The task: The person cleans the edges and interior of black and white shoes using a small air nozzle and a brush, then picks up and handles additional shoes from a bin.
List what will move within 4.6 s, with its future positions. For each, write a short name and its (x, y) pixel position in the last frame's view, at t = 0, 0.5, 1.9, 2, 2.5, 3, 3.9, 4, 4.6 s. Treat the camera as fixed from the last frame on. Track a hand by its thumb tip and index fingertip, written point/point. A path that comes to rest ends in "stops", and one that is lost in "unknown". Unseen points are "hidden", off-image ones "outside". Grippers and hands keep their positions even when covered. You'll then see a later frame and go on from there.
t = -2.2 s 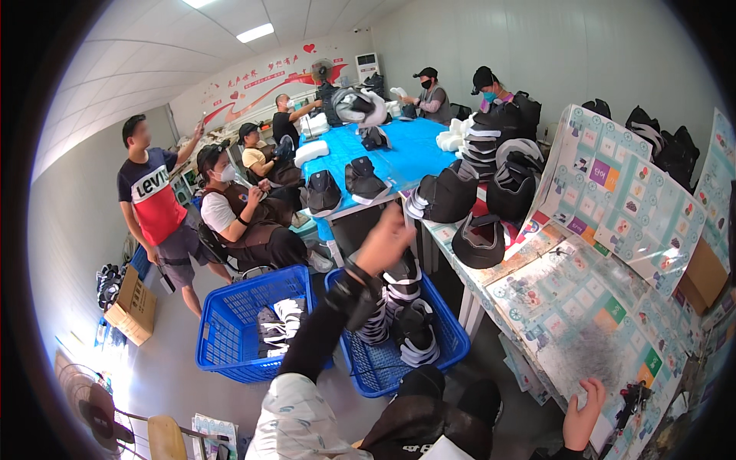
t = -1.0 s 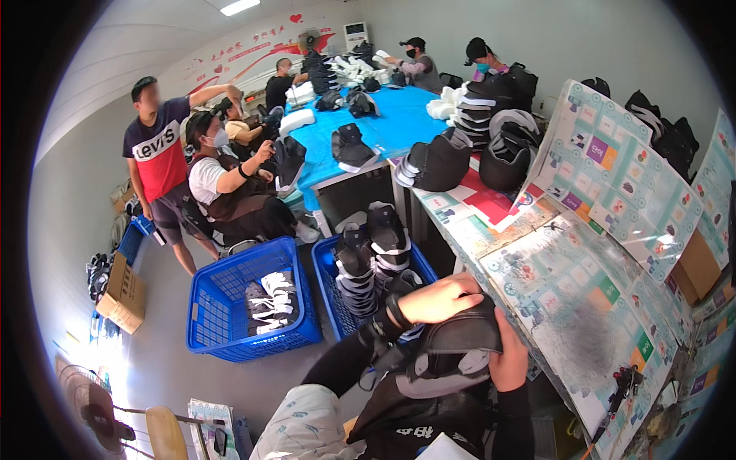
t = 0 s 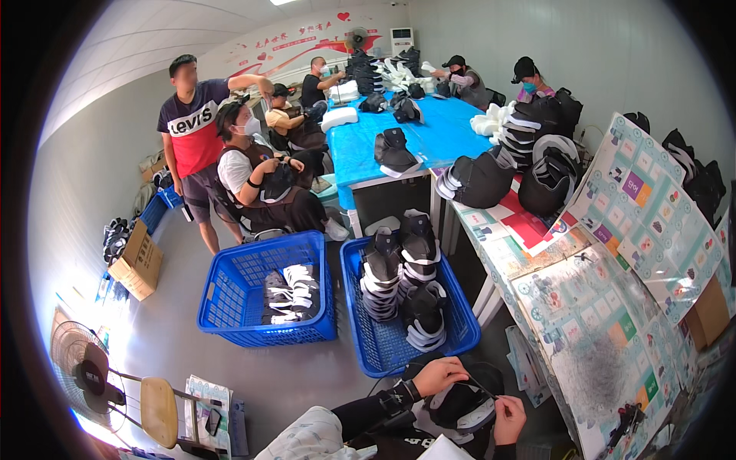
black shoe upper with grey lining: (466, 399) (461, 404) (599, 331) (597, 332) (594, 329) (594, 333) stops
red and black spray gun with hoses: (627, 422) (627, 422) (628, 413) (629, 413) (631, 406) (628, 393) (616, 408) (621, 408) (609, 406)
left hand: (466, 376)/(468, 373) (483, 357)/(480, 363) (607, 290)/(602, 294) (597, 294)/(595, 294) (599, 288)/(584, 289) (601, 291)/(587, 288) (598, 291)/(585, 292) (597, 289)/(584, 290) (611, 293)/(602, 292)
right hand: (498, 399)/(499, 397) (494, 394)/(505, 369) (609, 429)/(626, 427) (611, 424)/(629, 422) (615, 423)/(623, 408) (615, 401)/(619, 398) (604, 415)/(611, 408) (607, 413)/(614, 407) (600, 413)/(605, 408)

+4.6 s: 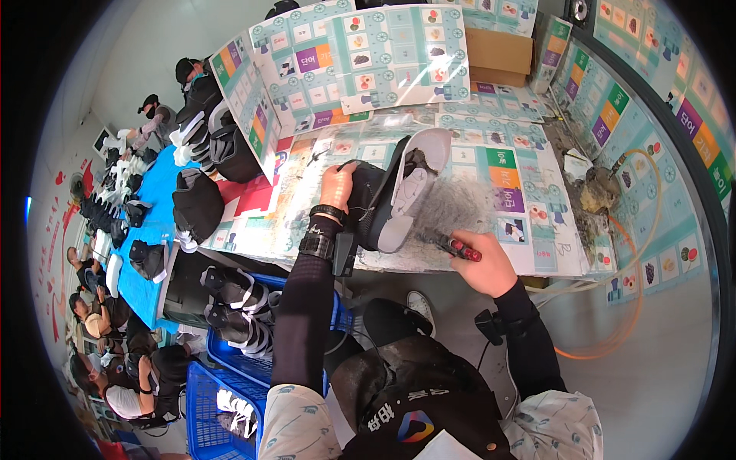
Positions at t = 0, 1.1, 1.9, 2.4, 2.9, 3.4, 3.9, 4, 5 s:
black shoe upper with grey lining: (394, 193) (393, 195) (390, 200) (403, 207) (390, 213) (392, 204) (395, 205) stops
red and black spray gun with hoses: (452, 244) (453, 232) (461, 238) (455, 243) (444, 252) (470, 227) (459, 222) stops
left hand: (356, 157)/(355, 162) (352, 161)/(355, 159) (354, 171)/(353, 166) (339, 181)/(359, 165) (369, 163)/(358, 177) (367, 155)/(369, 162) (369, 159)/(370, 166) (368, 158)/(368, 166) (366, 164)/(365, 173)
right hand: (459, 250)/(460, 240) (461, 247)/(460, 234) (465, 254)/(467, 236) (463, 257)/(465, 247) (455, 262)/(453, 252) (473, 246)/(470, 236) (467, 232)/(467, 223) stops

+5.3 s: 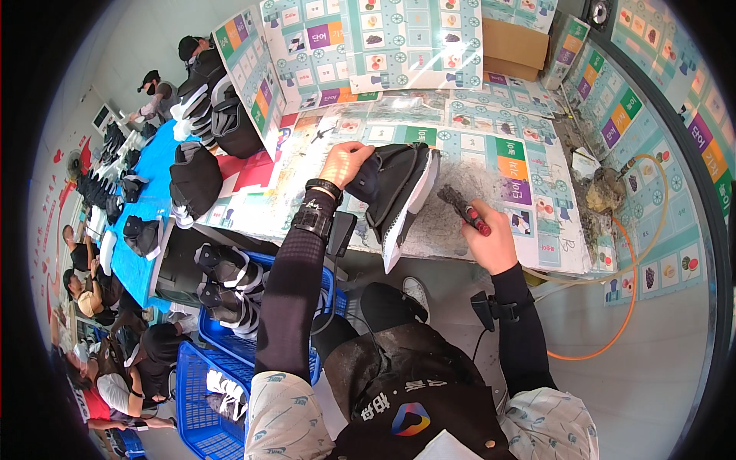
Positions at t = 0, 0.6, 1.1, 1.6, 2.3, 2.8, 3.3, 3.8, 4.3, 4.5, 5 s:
black shoe upper with grey lining: (397, 193) (395, 194) (392, 197) (385, 207) (385, 210) (384, 210) (385, 211) (388, 209) (374, 165) (351, 134) (388, 152)
red and black spray gun with hoses: (462, 208) (462, 210) (448, 219) (446, 222) (451, 229) (444, 243) (444, 247) (519, 223) (524, 227) (522, 230) (459, 229)
left hand: (372, 145)/(371, 153) (371, 145)/(370, 154) (369, 147)/(366, 156) (364, 160)/(360, 163) (362, 161)/(358, 165) (362, 162)/(359, 166) (363, 162)/(359, 165) (425, 171)/(426, 161) (336, 136)/(322, 141) (377, 134)/(379, 124) (439, 158)/(435, 152)
right hand: (469, 220)/(472, 215) (468, 220)/(470, 216) (452, 235)/(450, 230) (454, 238)/(451, 235) (458, 246)/(457, 243) (452, 261)/(450, 260) (451, 263)/(451, 262) (514, 243)/(507, 226) (521, 246)/(513, 227) (518, 248)/(512, 226) (468, 244)/(465, 230)

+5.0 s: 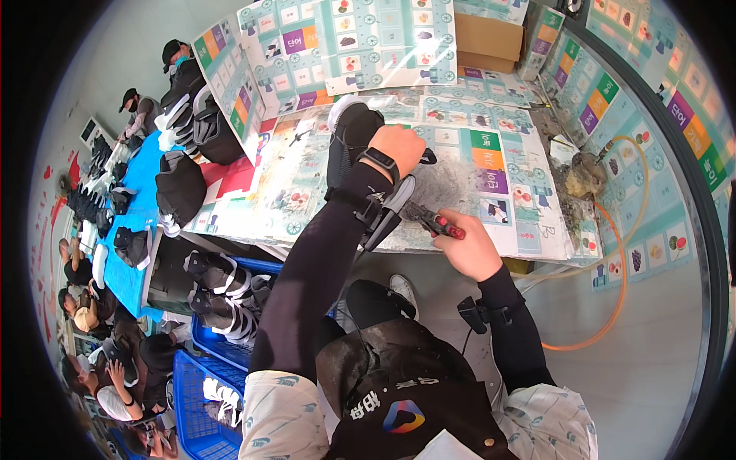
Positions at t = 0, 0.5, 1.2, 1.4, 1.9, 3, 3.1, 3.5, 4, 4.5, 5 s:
black shoe upper with grey lining: (362, 149) (362, 157) (365, 140) (371, 138) (366, 145) (338, 178) (341, 151) (376, 170) (372, 175) (366, 164) (353, 209)
red and black spray gun with hoses: (432, 221) (446, 211) (455, 209) (460, 207) (454, 214) (452, 225) (467, 217) (450, 219) (438, 233) (458, 226) (494, 213)
left hand: (412, 153)/(408, 148) (413, 153)/(406, 148) (408, 158)/(411, 146) (415, 158)/(419, 146) (413, 179)/(411, 160) (337, 178)/(323, 167) (344, 173)/(327, 161) (382, 212)/(375, 202) (381, 216)/(374, 208) (364, 197)/(357, 193) (301, 216)/(298, 200)
right hand: (442, 235)/(439, 222) (452, 224)/(452, 216) (456, 225)/(454, 214) (466, 221)/(466, 210) (460, 223)/(463, 218) (453, 247)/(444, 237) (464, 238)/(453, 224) (451, 237)/(449, 230) (440, 248)/(441, 244) (456, 242)/(456, 230) (419, 230)/(445, 199)

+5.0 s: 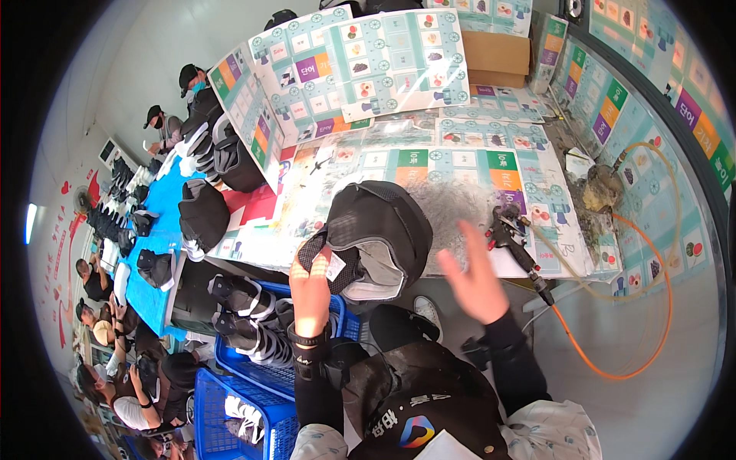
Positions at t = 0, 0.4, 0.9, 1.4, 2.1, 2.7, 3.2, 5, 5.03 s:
black shoe upper with grey lining: (374, 238) (366, 249) (372, 261) (373, 207) (376, 194) (389, 194) (381, 184) (385, 203) (384, 202)
red and black spray gun with hoses: (511, 236) (511, 236) (511, 236) (504, 226) (505, 245) (462, 270) (487, 273) (451, 305) (456, 303)
left hand: (324, 246)/(320, 230) (318, 261)/(324, 245) (321, 270)/(326, 253) (348, 179)/(352, 186) (355, 164)/(350, 181) (373, 167)/(368, 180) (359, 149)/(354, 152) (377, 170)/(376, 157) (375, 167)/(374, 155)
right hand: (438, 257)/(463, 224) (434, 241)/(421, 246) (419, 212)/(432, 230) (498, 253)/(513, 219) (500, 268)/(494, 245) (455, 284)/(457, 279) (479, 288)/(479, 269) (459, 314)/(460, 297) (463, 312)/(464, 293)

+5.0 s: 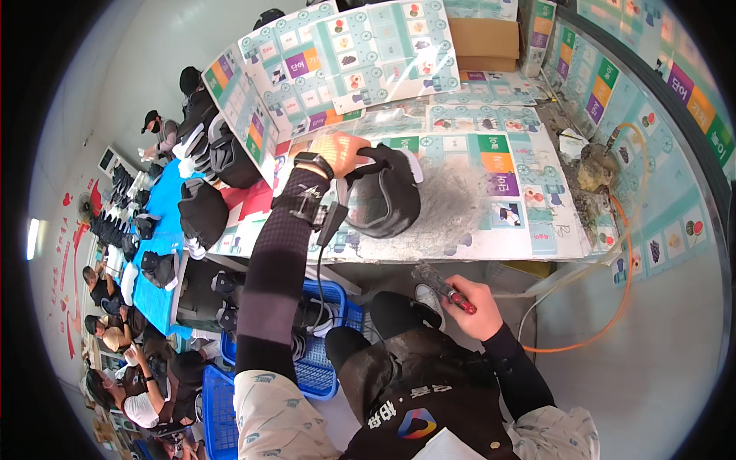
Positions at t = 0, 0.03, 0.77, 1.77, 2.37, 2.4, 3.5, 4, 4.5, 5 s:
black shoe upper with grey lining: (383, 192) (382, 191) (389, 198) (330, 280) (117, 220) (106, 206) (128, 259) stops
red and black spray gun with hoses: (444, 289) (448, 286) (479, 255) (481, 197) (461, 218) (461, 218) hidden hidden hidden hidden
black shoe upper with white trim: hidden hidden hidden hidden (262, 334) (262, 334) (292, 319) (253, 333) (334, 325) (345, 352)
left hand: (369, 157)/(368, 146) (367, 155)/(366, 144) (377, 164)/(380, 155) (247, 316)/(251, 311) (111, 263)/(116, 249) (96, 246)/(108, 232) (304, 305)/(304, 306) (269, 307)/(265, 306) (294, 332)/(263, 319) (337, 342)/(321, 328)
right hand: (455, 299)/(456, 282) (458, 296)/(459, 277) (468, 277)/(468, 267) (493, 200)/(494, 170) (412, 279)/(401, 265) (413, 280)/(402, 265) (406, 304)/(401, 300) (324, 321)/(313, 307) (350, 307)/(348, 291) (368, 323)/(361, 309)

